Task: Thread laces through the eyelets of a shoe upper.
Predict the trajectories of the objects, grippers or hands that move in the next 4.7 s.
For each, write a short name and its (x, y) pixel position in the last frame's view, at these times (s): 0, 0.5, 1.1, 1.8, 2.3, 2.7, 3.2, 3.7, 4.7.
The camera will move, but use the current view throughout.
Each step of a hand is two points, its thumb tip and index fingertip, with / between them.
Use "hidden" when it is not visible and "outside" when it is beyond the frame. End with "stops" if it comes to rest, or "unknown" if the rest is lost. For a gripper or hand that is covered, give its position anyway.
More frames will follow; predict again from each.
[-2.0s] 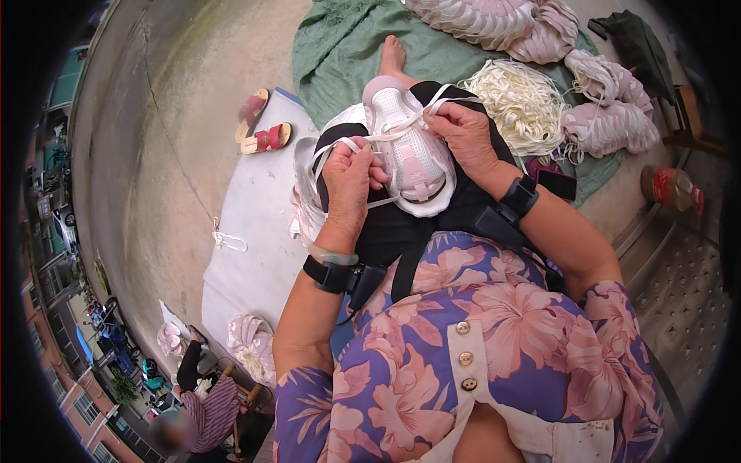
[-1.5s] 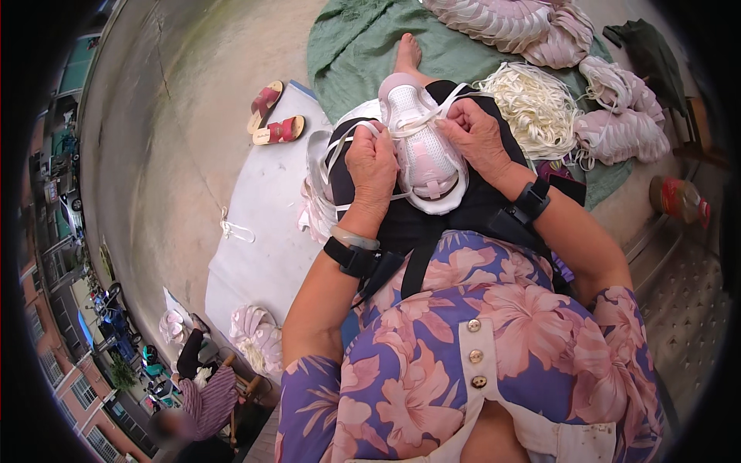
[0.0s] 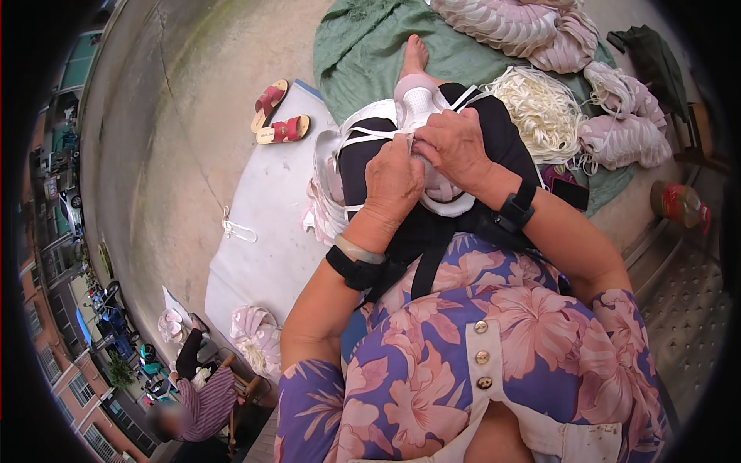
white shoelace: (403, 133) (408, 131) (430, 133) (431, 128) (429, 134) (429, 135) (449, 136) stops
left hand: (410, 157)/(411, 147) (408, 158)/(412, 133) (396, 141)/(389, 127) (390, 116)/(401, 114) (385, 122)/(402, 128) (404, 150)/(402, 137) (433, 140)/(431, 129) (437, 141)/(435, 133) (438, 153)/(437, 148)
right hand: (420, 148)/(423, 143) (426, 146)/(427, 146) (582, 188)/(585, 187) (484, 158)/(477, 140) (478, 146)/(482, 145) (554, 121)/(556, 125) (475, 161)/(482, 121) (459, 154)/(459, 132) (462, 148)/(454, 122)

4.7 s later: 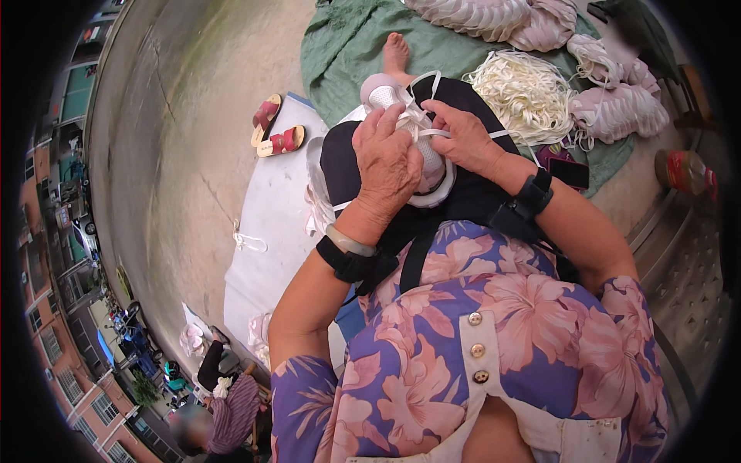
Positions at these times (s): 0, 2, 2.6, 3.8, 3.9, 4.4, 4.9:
left hand: (410, 143)/(409, 139) (370, 169)/(362, 145) (398, 163)/(404, 131) (313, 223)/(311, 214) (305, 224)/(303, 216) (226, 260)/(228, 265) (346, 183)/(351, 191)
right hand: (436, 137)/(425, 112) (422, 101)/(424, 86) (407, 121)/(425, 126) (446, 140)/(450, 131) (463, 130)/(465, 121) (604, 108)/(603, 99) (494, 136)/(491, 145)

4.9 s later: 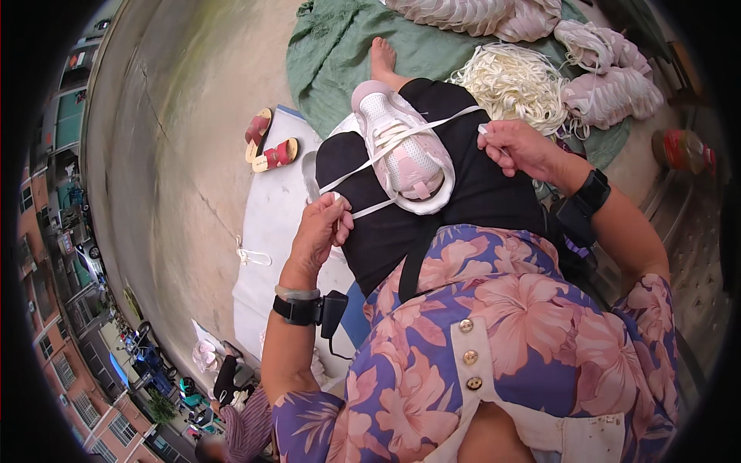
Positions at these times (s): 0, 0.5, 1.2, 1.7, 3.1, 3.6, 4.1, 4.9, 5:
white shoelace: (397, 137) (398, 133) (400, 133) (399, 133) (399, 132) (394, 133) (385, 135) (415, 127) (400, 131)
left hand: (341, 198)/(347, 206) (357, 131)/(370, 144) (371, 157)/(370, 157) (368, 148)/(366, 146) (389, 144)/(379, 138) (405, 170)/(385, 147) (386, 165)/(379, 148) (425, 151)/(419, 131) (454, 150)/(454, 139)
right hand: (486, 137)/(484, 146) (428, 110)/(424, 114) (430, 118)/(429, 116) (428, 128)/(438, 123) (417, 158)/(410, 150) (416, 158)/(415, 149) (406, 159)/(402, 149) (497, 147)/(494, 147) (487, 149)/(482, 151)

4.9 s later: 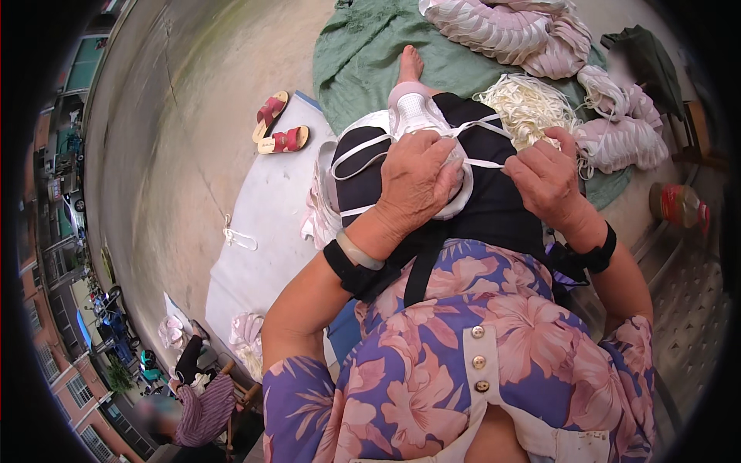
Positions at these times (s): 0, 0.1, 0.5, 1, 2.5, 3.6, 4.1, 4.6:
white shoelace: (449, 134) (435, 135) (432, 135) (427, 135) (423, 136) (421, 134) (431, 137) (421, 135)
left hand: (454, 159)/(452, 139) (481, 163)/(482, 154) (452, 176)/(453, 176) (419, 177)/(418, 171) (416, 166)/(417, 157) (421, 156)/(420, 153) (417, 152)/(413, 134) (327, 130)/(331, 117)
right hand: (520, 169)/(518, 168) (513, 168)/(509, 169) (476, 173)/(472, 168) (450, 172)/(451, 149) (447, 159)/(440, 149) (442, 151)/(436, 144) (503, 137)/(504, 130) (453, 147)/(456, 143)

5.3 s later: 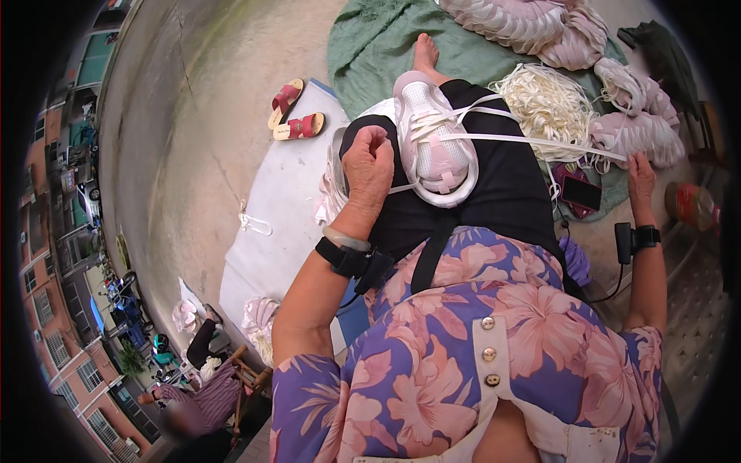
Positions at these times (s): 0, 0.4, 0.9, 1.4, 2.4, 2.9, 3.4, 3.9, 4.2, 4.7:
white shoelace: (434, 127) (436, 127) (444, 125) (429, 132) (432, 130) (385, 169) (429, 134) (433, 130) stops
left hand: (384, 142)/(384, 135) (426, 140)/(422, 128) (440, 138)/(438, 130) (401, 162)/(401, 159) (377, 178)/(376, 176) (348, 188)/(342, 192) (399, 147)/(396, 139) (417, 158)/(418, 147) stops
right hand: (628, 156)/(629, 158) (492, 153)/(494, 124) (455, 143)/(452, 128) (460, 148)/(453, 128) (461, 120)/(464, 117) (387, 144)/(385, 133) outside unknown

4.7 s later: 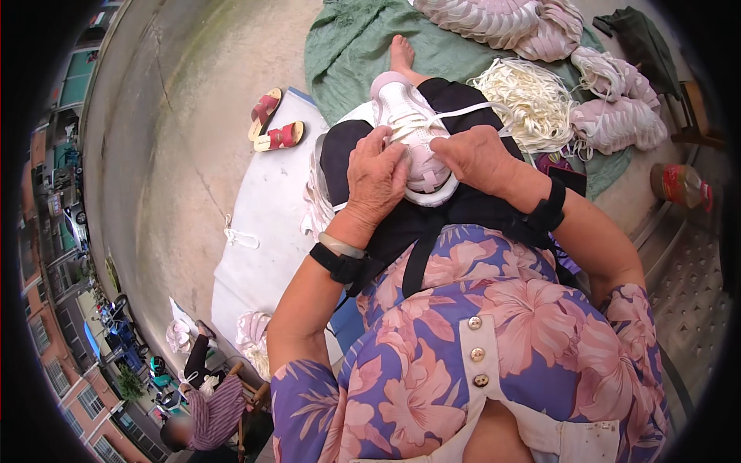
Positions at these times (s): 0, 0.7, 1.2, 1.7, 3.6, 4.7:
white shoelace: (412, 125) (430, 130) (411, 125) (411, 126) (407, 129) (405, 131)
left hand: (403, 162)/(402, 148) (418, 148)/(418, 137) (399, 135)/(397, 129) (398, 134)/(396, 127) (405, 144)/(398, 138) (303, 193)/(300, 194)
right hand: (443, 159)/(446, 153) (447, 120)/(445, 119) (430, 134)/(428, 129) (423, 137)/(424, 131) (422, 141)/(421, 137) (425, 137)/(423, 127)

